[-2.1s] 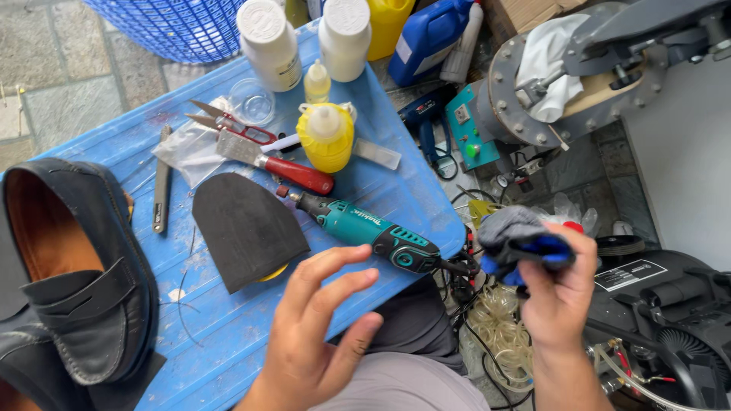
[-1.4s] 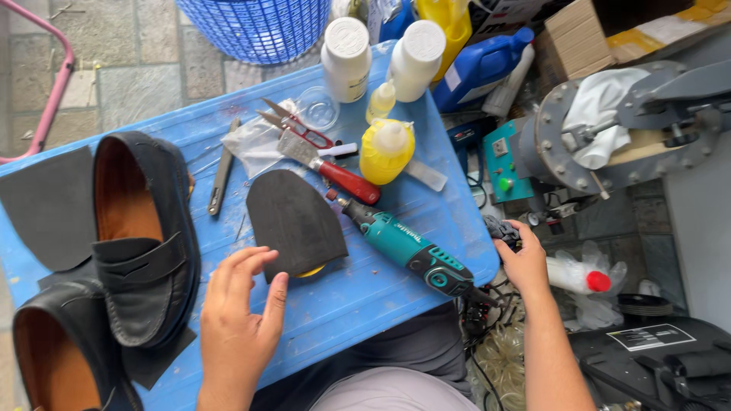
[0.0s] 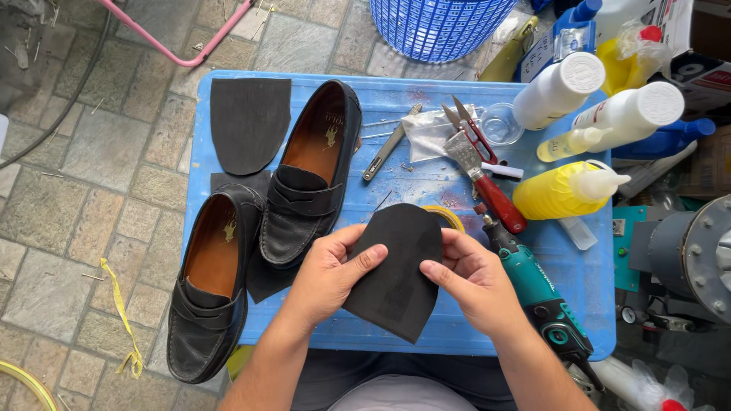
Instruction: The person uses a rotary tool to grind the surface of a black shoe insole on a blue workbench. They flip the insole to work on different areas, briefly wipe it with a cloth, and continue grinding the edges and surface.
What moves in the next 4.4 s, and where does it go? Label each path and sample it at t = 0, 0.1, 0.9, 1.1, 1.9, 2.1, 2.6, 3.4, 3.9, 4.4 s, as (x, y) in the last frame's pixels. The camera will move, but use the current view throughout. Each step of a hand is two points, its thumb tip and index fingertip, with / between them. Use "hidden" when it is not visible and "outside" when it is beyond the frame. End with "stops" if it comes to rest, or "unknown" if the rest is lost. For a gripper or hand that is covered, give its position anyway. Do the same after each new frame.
black rubber sole piece: (396, 269) (406, 250) (437, 219) (430, 217) (417, 243) (429, 241) (404, 255) (380, 235) stops
teal Makita rotary tool: (535, 288) (535, 288) (535, 288) (535, 288) (535, 288) (535, 288) (535, 288) (487, 264) (470, 259) (490, 270)
left hand: (380, 249)/(388, 228) (364, 241)/(360, 208) (454, 245)/(458, 196) (403, 235)/(384, 198) (409, 302)/(369, 169) (393, 306)/(374, 207) (404, 235)/(410, 220) (503, 376)/(458, 271) (480, 354)/(444, 264) (425, 305)/(383, 255)
right hand: (433, 268)/(431, 233) (446, 256)/(446, 231) (454, 267)/(463, 238) (478, 262)/(478, 242) (445, 291)/(465, 229) (462, 266)/(485, 210) (470, 268)/(498, 228) (493, 235)/(473, 235) (471, 226)/(458, 231) (479, 256)/(470, 231)

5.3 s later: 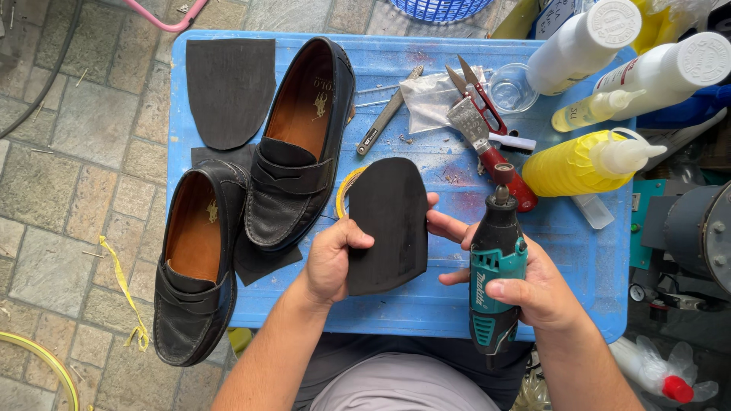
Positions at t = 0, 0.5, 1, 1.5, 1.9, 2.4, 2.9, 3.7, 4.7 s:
black rubber sole piece: (387, 226) (402, 201) (401, 197) (402, 203) (402, 202) (404, 201) (406, 204) (411, 200) (411, 199)
teal Makita rotary tool: (498, 268) (534, 262) (522, 232) (508, 208) (481, 248) (481, 246) (501, 223) (489, 244) (483, 243)
left hand: (362, 240)/(402, 201) (387, 159)/(434, 172) (389, 147)/(431, 159) (399, 159)/(431, 161) (400, 158)/(431, 165) (401, 158)/(432, 165) (406, 165)/(426, 175) stops
right hand: (496, 286)/(466, 241) (498, 280)/(510, 238) (488, 263)/(520, 211) (473, 236)/(508, 187) (455, 270)/(481, 214) (457, 268)/(482, 210) (469, 256)/(499, 206) (464, 274)/(488, 216) (460, 275)/(481, 219)

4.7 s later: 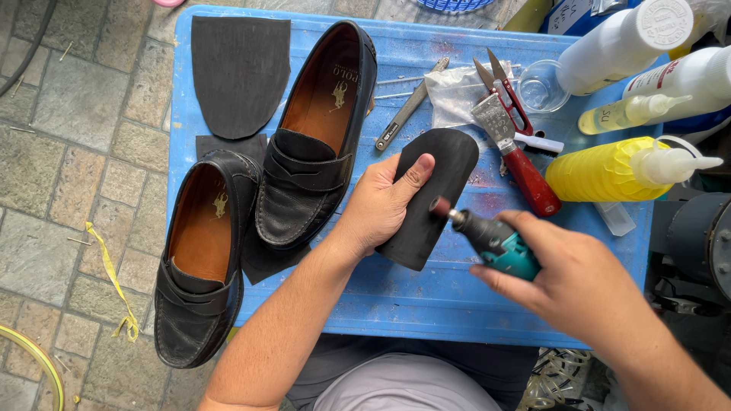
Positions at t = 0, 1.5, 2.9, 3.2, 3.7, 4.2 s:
teal Makita rotary tool: (503, 247) (486, 283) (503, 262) (512, 234) (510, 248) (498, 275)
right hand: (475, 278)/(498, 220) (469, 305)/(475, 244) (476, 291)/(491, 231) (483, 267)/(507, 209) (484, 278)/(511, 224) (479, 298)/(492, 235)

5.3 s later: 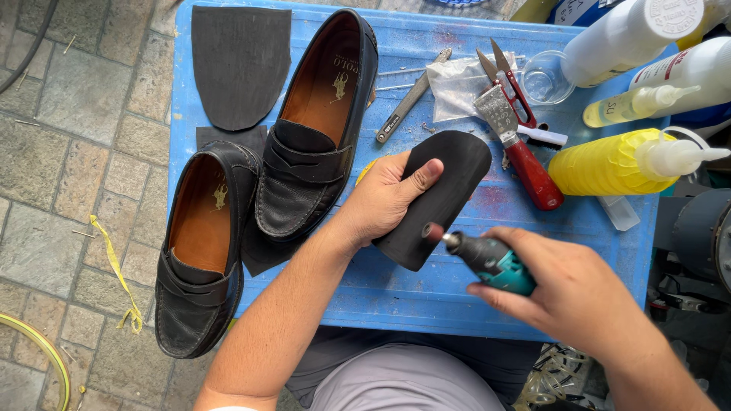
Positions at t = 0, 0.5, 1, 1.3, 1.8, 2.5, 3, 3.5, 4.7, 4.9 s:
black rubber sole piece: (434, 199) (432, 204) (429, 206) (429, 207) (429, 207) (429, 207) (436, 197) (451, 210) (480, 254) (447, 255)
teal Makita rotary tool: (498, 265) (536, 219) (534, 219) (539, 221) (528, 234) (539, 218) (568, 257) (575, 285) (614, 289) (630, 300)
left hand: (436, 161)/(450, 175) (436, 166)/(448, 181) (437, 170)/(443, 186) (436, 171)/(442, 187) (438, 172)/(446, 186) (438, 171)/(446, 187) (442, 188)/(459, 156) (459, 194)/(450, 128) (440, 302)/(432, 213) (423, 284)/(425, 194)
right hand: (477, 290)/(495, 231) (507, 249)/(539, 195) (502, 250)/(535, 199) (506, 253)/(535, 203) (498, 262)/(528, 210) (506, 247)/(540, 200) (536, 294)/(554, 234) (553, 324)/(534, 237) (583, 316)/(578, 249) (601, 327)/(585, 252)

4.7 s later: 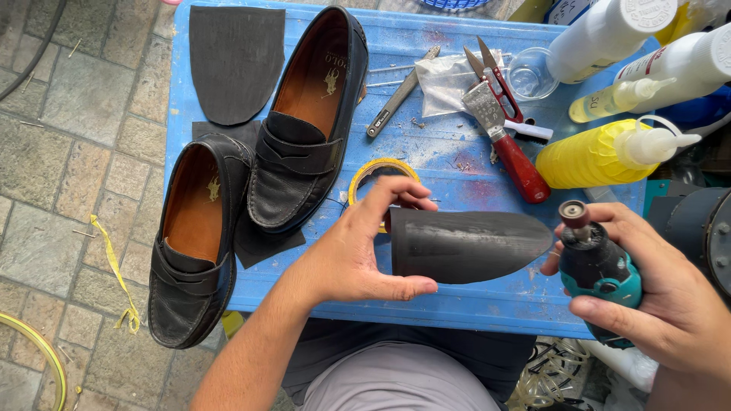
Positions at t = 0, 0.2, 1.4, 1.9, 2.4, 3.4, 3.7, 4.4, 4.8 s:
black rubber sole piece: (468, 245) (435, 245) (438, 202) (427, 203) stops
teal Makita rotary tool: (601, 280) (617, 290) (565, 250) (539, 236) (522, 226) (512, 228) (526, 223) (514, 235) (496, 256)
left hand: (428, 292)/(422, 205) (412, 274)/(415, 187) (410, 136)/(461, 151) (408, 141)/(450, 167) (420, 150)/(443, 178) (418, 147)/(438, 177) (416, 147)/(439, 173) (419, 152)/(434, 181) (420, 153)/(433, 184)
right hand: (572, 307)/(566, 241) (588, 318)/(573, 245) (548, 290)/(552, 207) (520, 269)/(533, 197) (495, 255)/(515, 191) (490, 263)/(503, 196) (500, 257)/(517, 190) (491, 266)/(506, 198) (486, 280)/(489, 212)

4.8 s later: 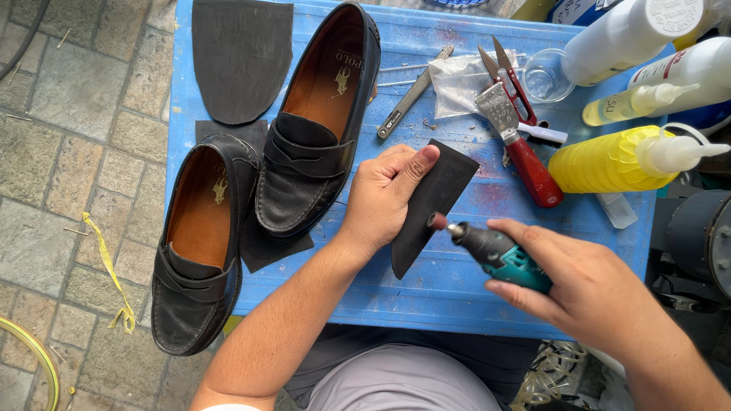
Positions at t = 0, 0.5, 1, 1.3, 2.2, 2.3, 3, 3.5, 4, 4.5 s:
teal Makita rotary tool: (506, 260) (498, 271) (488, 281) (481, 285) (486, 284) (485, 284) (490, 289) (532, 239) (502, 261) (519, 237)
left hand: (430, 155)/(442, 186) (430, 150)/(437, 181) (432, 151)/(436, 174) (430, 148)/(432, 166) (423, 143)/(430, 163) (423, 142)/(428, 163) (411, 137)/(416, 173) (441, 159)/(445, 180) (442, 159)/(444, 183) (444, 162)/(451, 182)
right hand: (495, 284)/(499, 216) (486, 298)/(487, 225) (480, 308)/(478, 238) (475, 314)/(471, 241) (477, 319)/(471, 245) (475, 319)/(471, 246) (480, 321)/(477, 247) (510, 269)/(527, 201) (489, 292)/(496, 225) (499, 269)/(514, 203)

